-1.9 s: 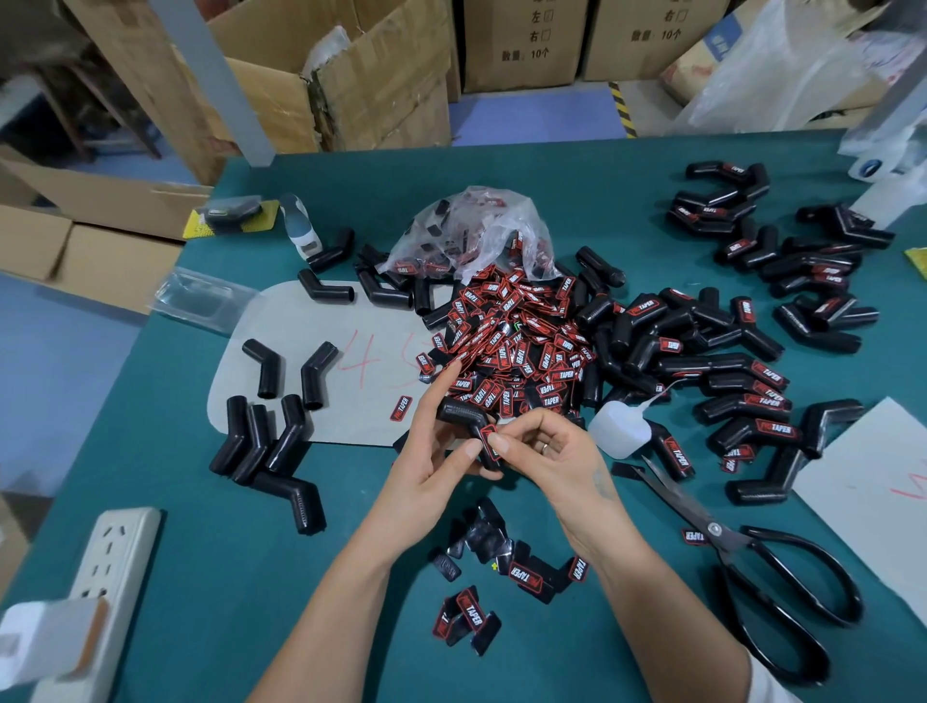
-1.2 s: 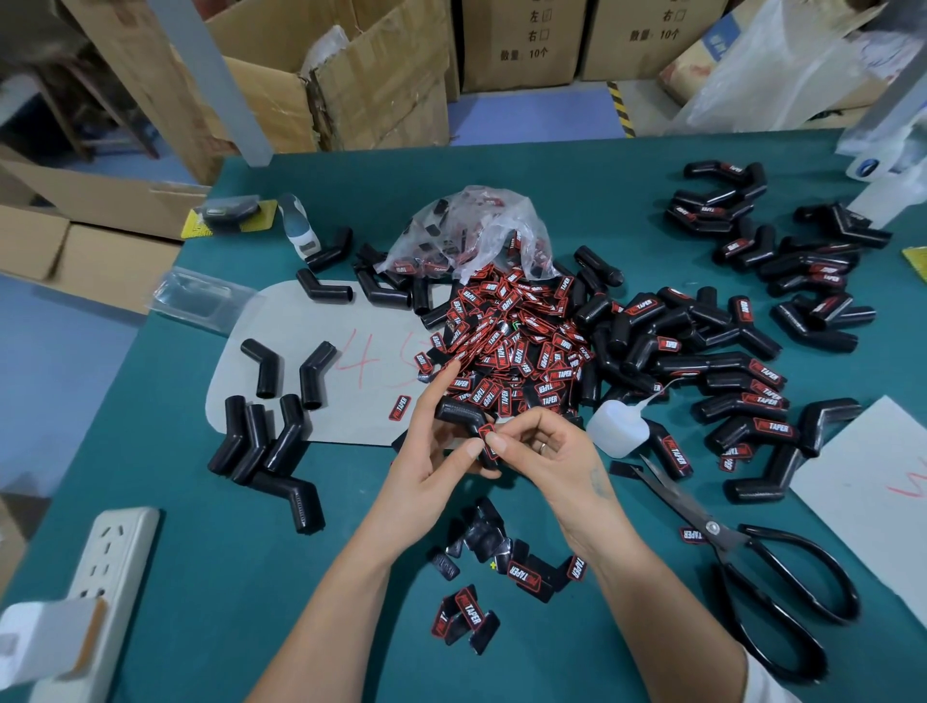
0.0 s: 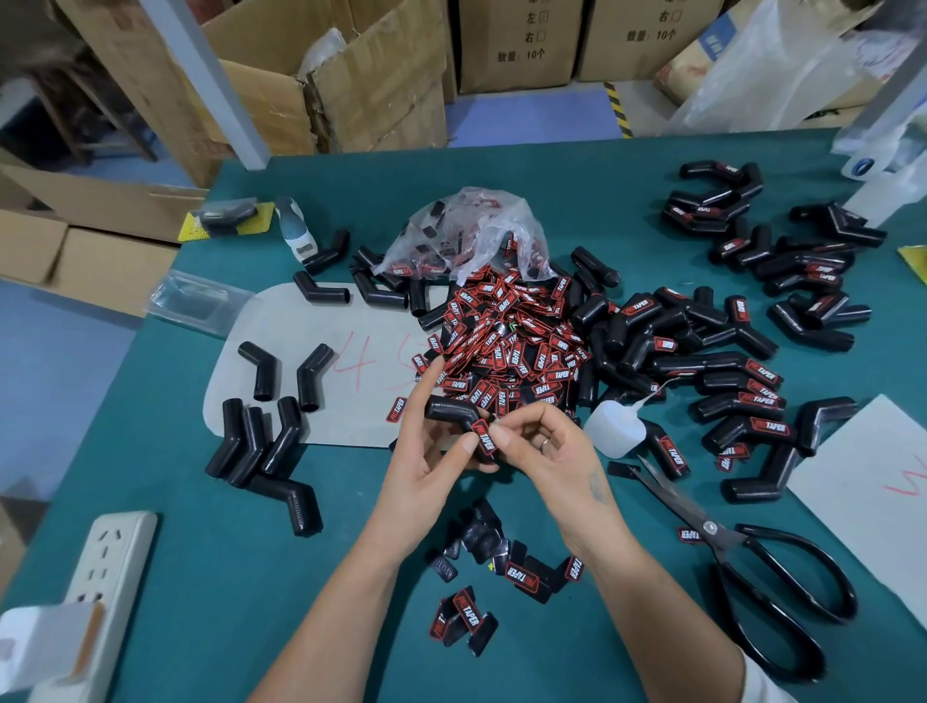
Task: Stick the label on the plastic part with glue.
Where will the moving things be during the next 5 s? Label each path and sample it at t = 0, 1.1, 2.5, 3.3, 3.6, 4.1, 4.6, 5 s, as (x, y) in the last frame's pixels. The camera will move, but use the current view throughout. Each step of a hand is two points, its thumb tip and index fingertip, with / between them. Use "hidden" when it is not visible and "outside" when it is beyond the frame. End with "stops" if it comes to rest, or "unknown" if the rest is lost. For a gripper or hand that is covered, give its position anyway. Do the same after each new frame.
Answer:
left hand: (471, 430)/(438, 361) (474, 430)/(471, 405) (481, 438)/(475, 408) (475, 434)/(472, 406) (481, 437)/(475, 409) (477, 436)/(477, 415) (471, 433)/(472, 421) (472, 429)/(483, 420)
right hand: (489, 429)/(498, 431) (489, 440)/(499, 437) (488, 447)/(498, 445) (483, 448)/(483, 433) (484, 441)/(483, 436) (485, 442)/(487, 437) (488, 435)/(488, 441) (495, 427)/(490, 433)

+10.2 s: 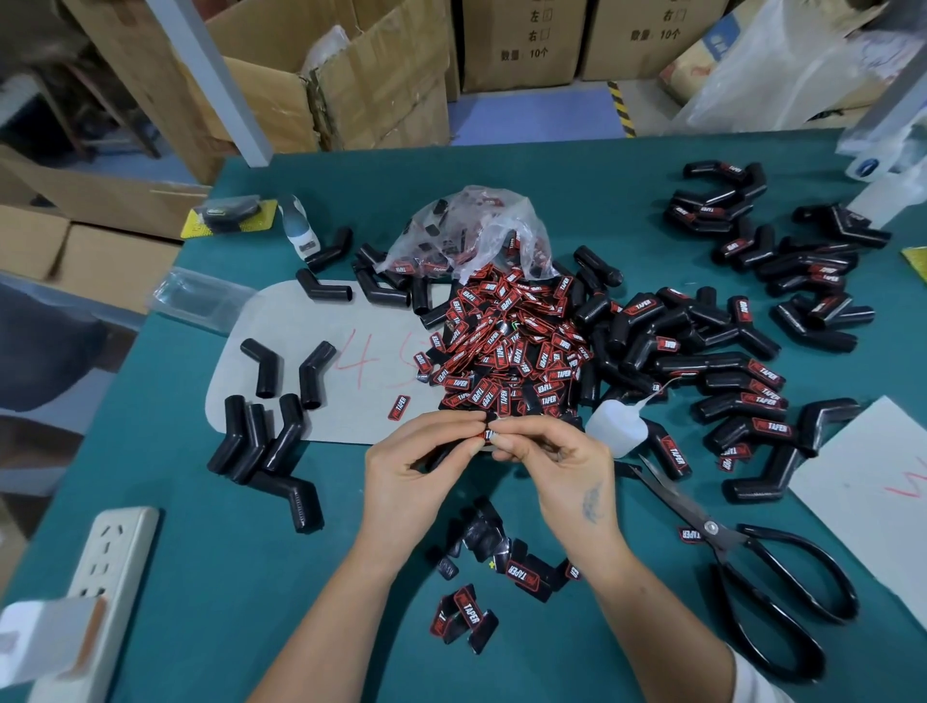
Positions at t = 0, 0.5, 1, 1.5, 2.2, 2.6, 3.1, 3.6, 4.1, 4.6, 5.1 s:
left hand: (477, 440)/(480, 423) (474, 434)/(476, 421) (479, 438)/(481, 426) (477, 440)/(479, 428) (471, 438)/(483, 427) (477, 439)/(479, 430) (474, 438)/(481, 431) (476, 438)/(482, 427) (460, 439)/(482, 424) (462, 436)/(478, 395) (478, 447)/(473, 383)
right hand: (498, 431)/(496, 418) (498, 433)/(496, 416) (490, 436)/(495, 404) (497, 437)/(502, 405) (503, 431)/(497, 405) (498, 435)/(484, 410) (499, 434)/(490, 409) (489, 444)/(487, 409) (492, 439)/(487, 401) (496, 439)/(493, 399) (486, 444)/(496, 394)

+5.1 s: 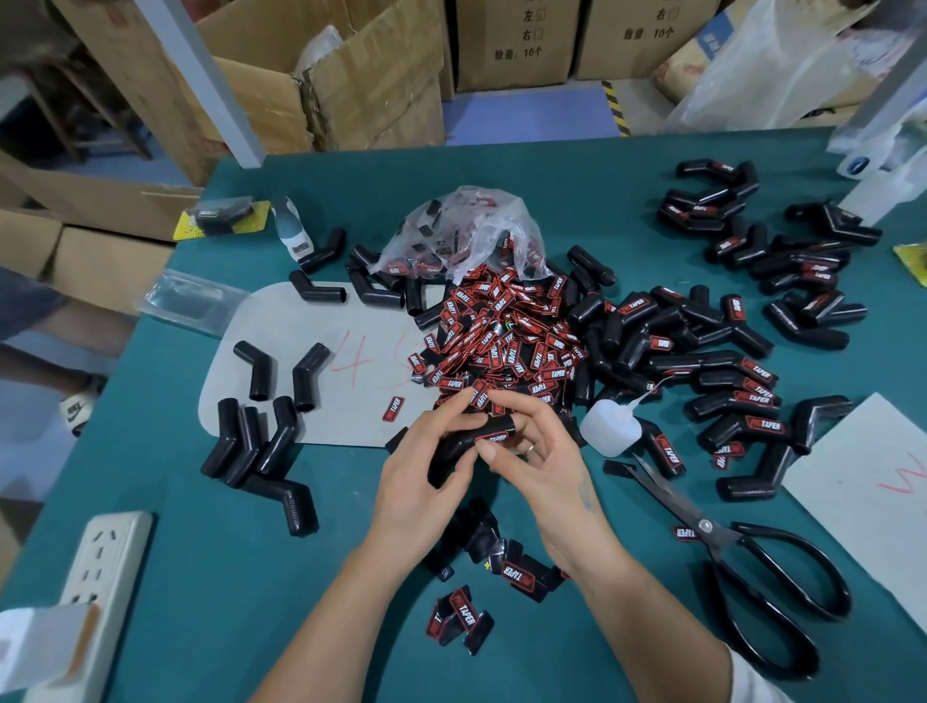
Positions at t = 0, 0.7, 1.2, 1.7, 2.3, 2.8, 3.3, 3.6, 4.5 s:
left hand: (472, 448)/(466, 384) (472, 452)/(473, 389) (471, 443)/(463, 386) (468, 440)/(463, 388) (452, 438)/(458, 415) (451, 448)/(459, 420) (466, 450)/(470, 426) (468, 451)/(487, 430) (455, 437)/(465, 419)
right hand: (480, 445)/(490, 395) (482, 446)/(493, 396) (496, 438)/(497, 396) (498, 434)/(495, 397) (486, 438)/(487, 400) (486, 442)/(483, 395) (482, 448)/(485, 392) (482, 446)/(489, 391) (510, 420)/(491, 394)

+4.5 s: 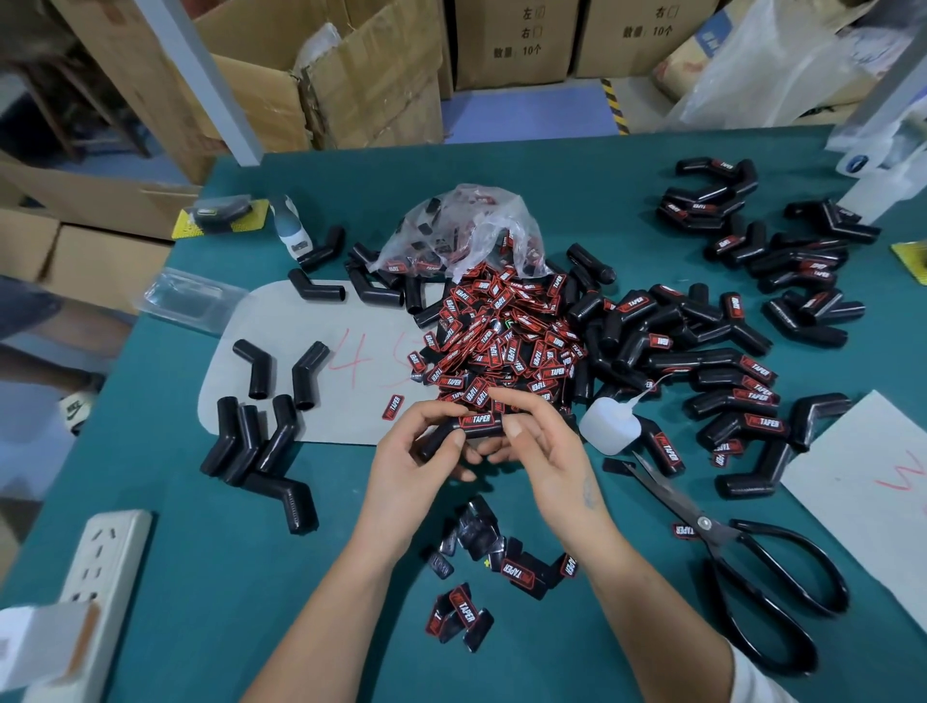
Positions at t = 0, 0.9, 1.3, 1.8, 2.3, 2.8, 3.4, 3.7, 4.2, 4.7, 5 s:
left hand: (455, 435)/(464, 417) (472, 444)/(475, 410) (472, 439)/(467, 409) (457, 434)/(458, 405) (449, 442)/(454, 412) (449, 444)/(450, 411) (447, 443)/(451, 412) (446, 439)/(450, 408) (454, 424)/(464, 419) (456, 437)/(465, 423) (462, 434)/(470, 424)
right hand: (510, 417)/(491, 392) (478, 444)/(487, 394) (489, 437)/(492, 393) (486, 438)/(489, 395) (483, 435)/(485, 392) (486, 436)/(481, 392) (490, 436)/(482, 389) (489, 438)/(481, 391) (493, 425)/(491, 385) (492, 429)/(486, 400) (489, 434)/(485, 410)

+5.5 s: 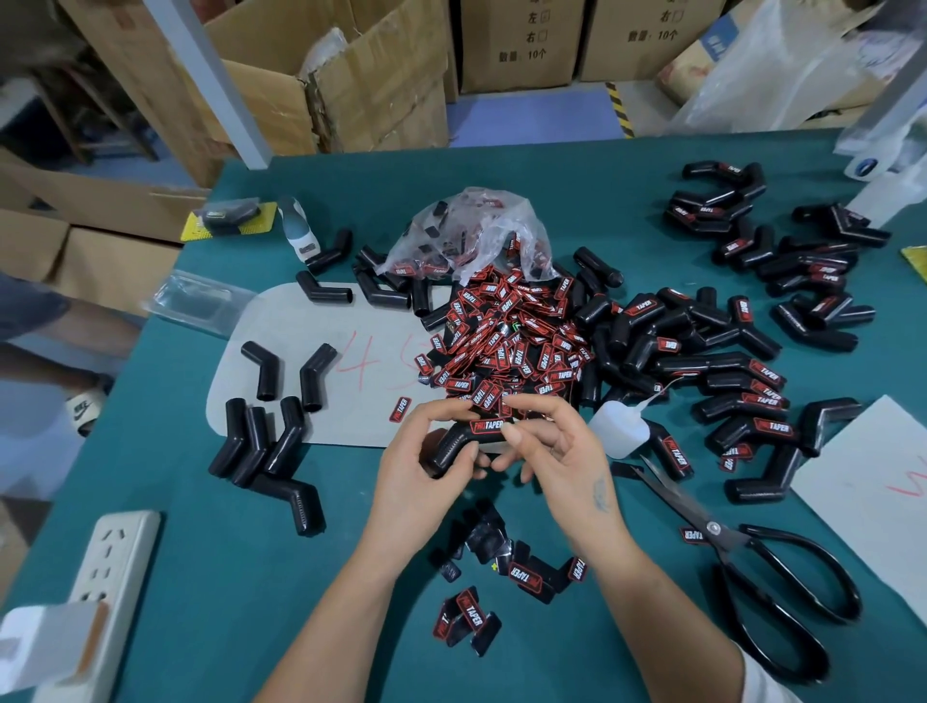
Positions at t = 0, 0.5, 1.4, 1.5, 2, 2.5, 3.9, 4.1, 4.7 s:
black angled plastic sleeve with red label: (466, 435) (464, 428) (465, 425) (462, 429) (462, 433) (463, 437) (468, 442) (469, 441) (444, 417)
left hand: (468, 446)/(470, 406) (465, 444)/(461, 401) (472, 434)/(453, 391) (474, 435)/(454, 397) (468, 437)/(453, 404) (478, 438)/(487, 412) (485, 446)/(491, 421) (487, 445)/(494, 417) (455, 425)/(428, 381)
right hand: (505, 424)/(507, 400) (495, 437)/(498, 416) (497, 438)/(505, 400) (500, 441)/(500, 405) (501, 439)/(496, 428) (493, 444)/(497, 407) (497, 441)/(503, 396) (497, 440)/(506, 393) (486, 447)/(478, 414)

